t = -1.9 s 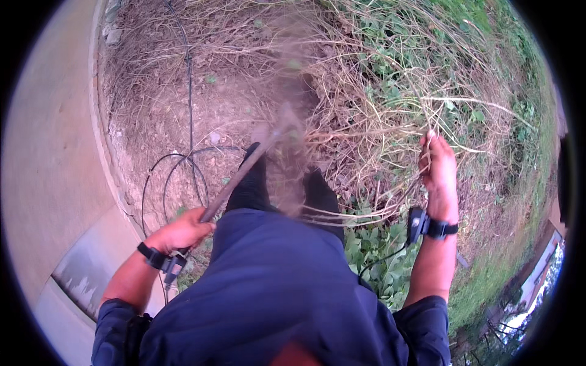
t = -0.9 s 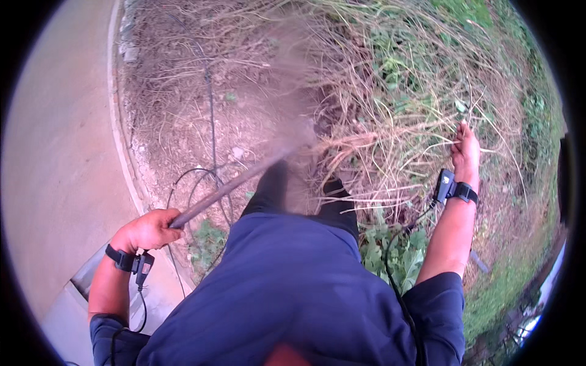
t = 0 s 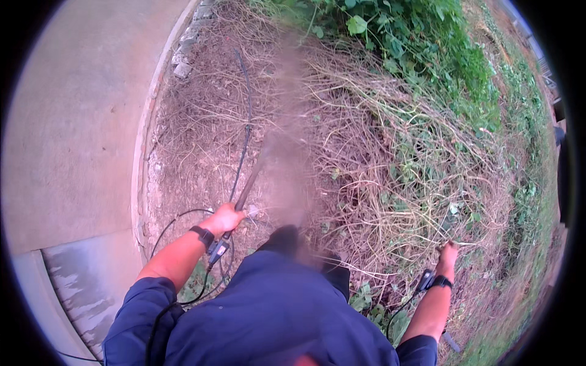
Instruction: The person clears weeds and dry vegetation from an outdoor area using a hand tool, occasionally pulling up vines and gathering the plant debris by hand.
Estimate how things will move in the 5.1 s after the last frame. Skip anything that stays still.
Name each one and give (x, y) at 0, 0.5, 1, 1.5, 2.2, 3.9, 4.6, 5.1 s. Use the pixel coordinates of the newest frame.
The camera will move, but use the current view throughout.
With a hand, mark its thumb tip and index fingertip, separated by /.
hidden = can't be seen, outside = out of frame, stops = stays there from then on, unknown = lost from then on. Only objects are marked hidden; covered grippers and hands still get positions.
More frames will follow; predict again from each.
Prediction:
long-handled sickle: (252, 178) (233, 200) (259, 174) (296, 140) (293, 118) (303, 75) (344, 85) (219, 147)
bunch of dry vines: (407, 224) (425, 217) (425, 217) (425, 217) hidden hidden hidden hidden
bunch of vine stems with green leaves: (357, 91) (357, 91) (357, 91) (357, 91) (357, 91) (362, 75) (366, 105) (375, 101)
left hand: (247, 213)/(244, 218) (231, 233)/(229, 236) (252, 208)/(248, 211) (291, 177)/(288, 180) (285, 151)/(280, 152) (308, 106)/(303, 109) (327, 103)/(321, 101) (220, 173)/(211, 174)
right hand: (446, 245)/(448, 241) (411, 258)/(413, 255) (402, 243)/(402, 240) (420, 176)/(417, 178) (388, 107)/(396, 105) (367, 97)/(371, 94) (378, 117)/(380, 114) (390, 114)/(394, 115)

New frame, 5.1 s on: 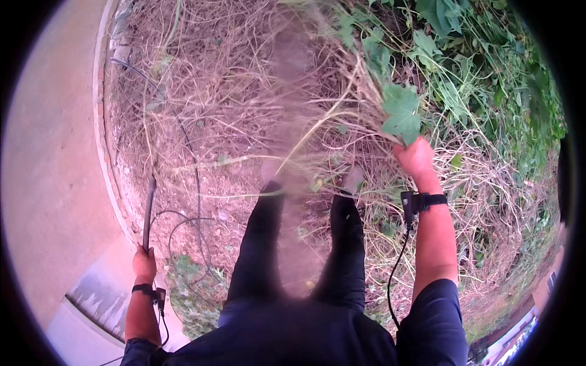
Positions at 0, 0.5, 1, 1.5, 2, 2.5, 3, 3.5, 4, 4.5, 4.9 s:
long-handled sickle: (148, 206) (369, 66) (211, 164) (273, 113) (264, 123) (244, 136) (283, 124) (404, 115) (265, 141) (308, 96) (328, 87)
bunch of vine stems with green leaves: (377, 105) (413, 127) (456, 168) (464, 115) (449, 127) (449, 127) (449, 127) (449, 127) (462, 123) (464, 135) (456, 144)
bunch of brown stems with dead leaves: hidden hidden hidden hidden (346, 89) (337, 96) (383, 142) (418, 146) (465, 159) (476, 174) (472, 177)
left hand: (155, 246)/(148, 246) (298, 129)/(283, 118) (180, 203)/(172, 203) (248, 167)/(237, 167) (242, 180)/(232, 182) (230, 187)/(222, 190) (248, 195)/(237, 191) (313, 138)/(304, 126) (233, 186)/(223, 182) (277, 127)/(265, 123) (308, 132)/(294, 134)
right hand: (398, 145)/(406, 142) (429, 168)/(433, 159) (476, 214)/(486, 197) (488, 142)/(505, 124) (337, 86)/(362, 64) (339, 100)/(358, 91) (386, 146)/(384, 150) (429, 152)/(432, 149) (467, 172)/(467, 166) (474, 185)/(472, 183) (472, 190)/(472, 189)

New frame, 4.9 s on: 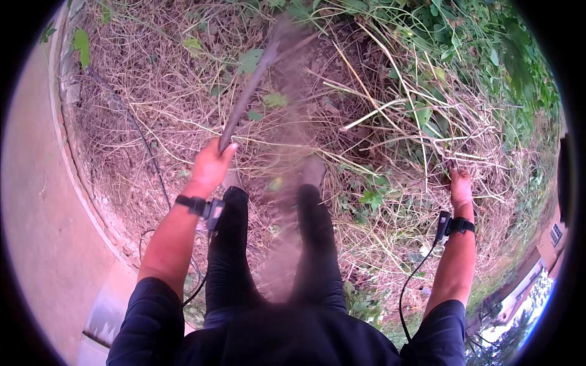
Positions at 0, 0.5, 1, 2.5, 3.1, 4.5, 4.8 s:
long-handled sickle: (249, 90) (225, 119) (232, 138) (168, 187) (157, 221) (406, 321) (433, 300)
bunch of vine stems with green leaves: (426, 119) (418, 101) (437, 90) (422, 120) (422, 120) hidden hidden
bunch of brown stems with dead leaves: (449, 156) (421, 149) hidden hidden hidden hidden hidden
left hand: (234, 148)/(223, 151) (213, 183)/(204, 188) (219, 199)/(210, 204) (159, 236)/(155, 232) (144, 257)/(140, 249) (367, 332)/(363, 331) (398, 315)/(394, 310)
right hand: (450, 171)/(450, 168) (421, 169)/(437, 152) (420, 108)/(416, 88) (364, 300)/(365, 292) (290, 322)/(291, 315) outside/(343, 365) (349, 365)/(351, 359)

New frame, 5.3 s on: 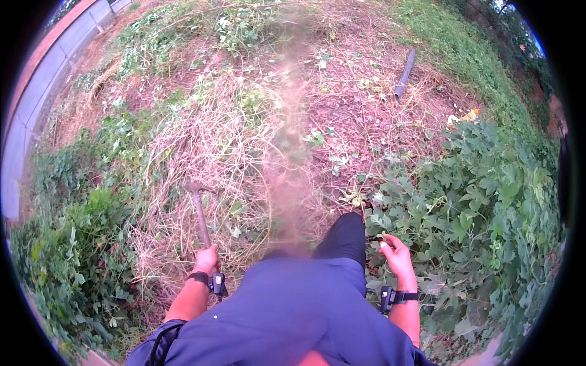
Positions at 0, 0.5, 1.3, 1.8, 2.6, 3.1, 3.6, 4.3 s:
long-handled sickle: (201, 218) (209, 216) (224, 171) (252, 149) (251, 129) (254, 125) (276, 115) (257, 111)
left hand: (216, 245)/(216, 249) (230, 238)/(230, 243) (242, 201)/(240, 206) (267, 170)/(268, 174) (272, 147)/(272, 149) (280, 134)/(280, 135) (297, 114)/(298, 118) (272, 105)/(275, 107)
right hand: (383, 245)/(384, 237) (382, 188)/(380, 186) (384, 186)/(381, 187) (421, 187)/(419, 190) (404, 120)/(403, 123) (391, 90)/(390, 94) (379, 56)/(378, 59) (321, 31)/(321, 34)

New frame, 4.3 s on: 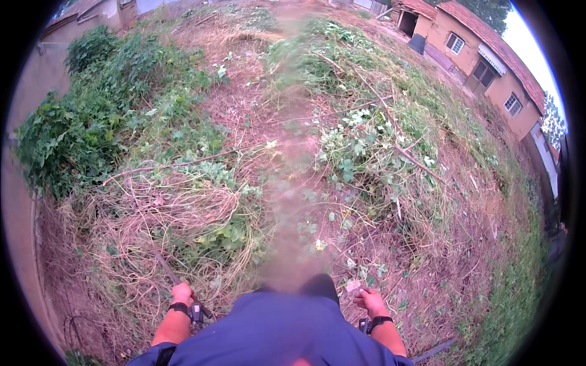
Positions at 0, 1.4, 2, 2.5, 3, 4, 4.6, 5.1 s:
long-handled sickle: (168, 271) (167, 254) (135, 262) (109, 261) (202, 204) (235, 127) (116, 204) (149, 249)
tangled heap of cut vines: (169, 220) (169, 220) (169, 220) (146, 250) (177, 245) (189, 217) (165, 247) (171, 245)
left hand: (187, 283)/(189, 287) (189, 248)/(194, 253) (167, 254)/(165, 257) (289, 319)/(294, 320) (293, 303)/(296, 306) (285, 278)/(286, 282) (287, 304)/(290, 305) (315, 306)/(319, 305)
right hand: (362, 291)/(362, 289) (294, 175)/(294, 177) (186, 262)/(182, 261) (128, 254)/(134, 248) (240, 175)/(243, 172) (269, 137)/(277, 143) (148, 200)/(157, 199) (165, 241)/(173, 235)

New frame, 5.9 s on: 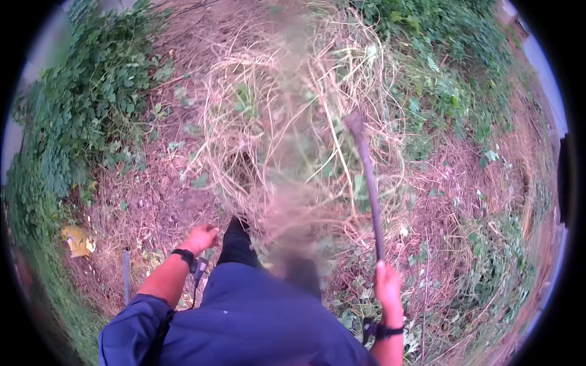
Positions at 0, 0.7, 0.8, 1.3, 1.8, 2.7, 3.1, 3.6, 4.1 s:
long-handled sickle: (370, 183) (325, 172) (318, 180) (308, 178) (314, 174) (269, 162) (274, 167) (302, 143) (334, 154)
tangled heap of cut vines: (298, 137) (311, 108) stops
left hand: (217, 229)/(217, 230) (250, 190)/(249, 196) (277, 192)/(274, 198) (305, 196)/(303, 204) (316, 185)/(312, 194) (261, 193)/(257, 197) (269, 194)/(264, 198) (301, 158)/(299, 168) (328, 169)/(329, 179)
right hand: (376, 253)/(373, 264) (316, 252)/(317, 258) (305, 250)/(308, 256) (338, 279)/(338, 273) (343, 348)/(337, 350) (337, 341)/(334, 341) (342, 349)/(339, 349) (371, 352)/(367, 352) (426, 362)/(422, 362)

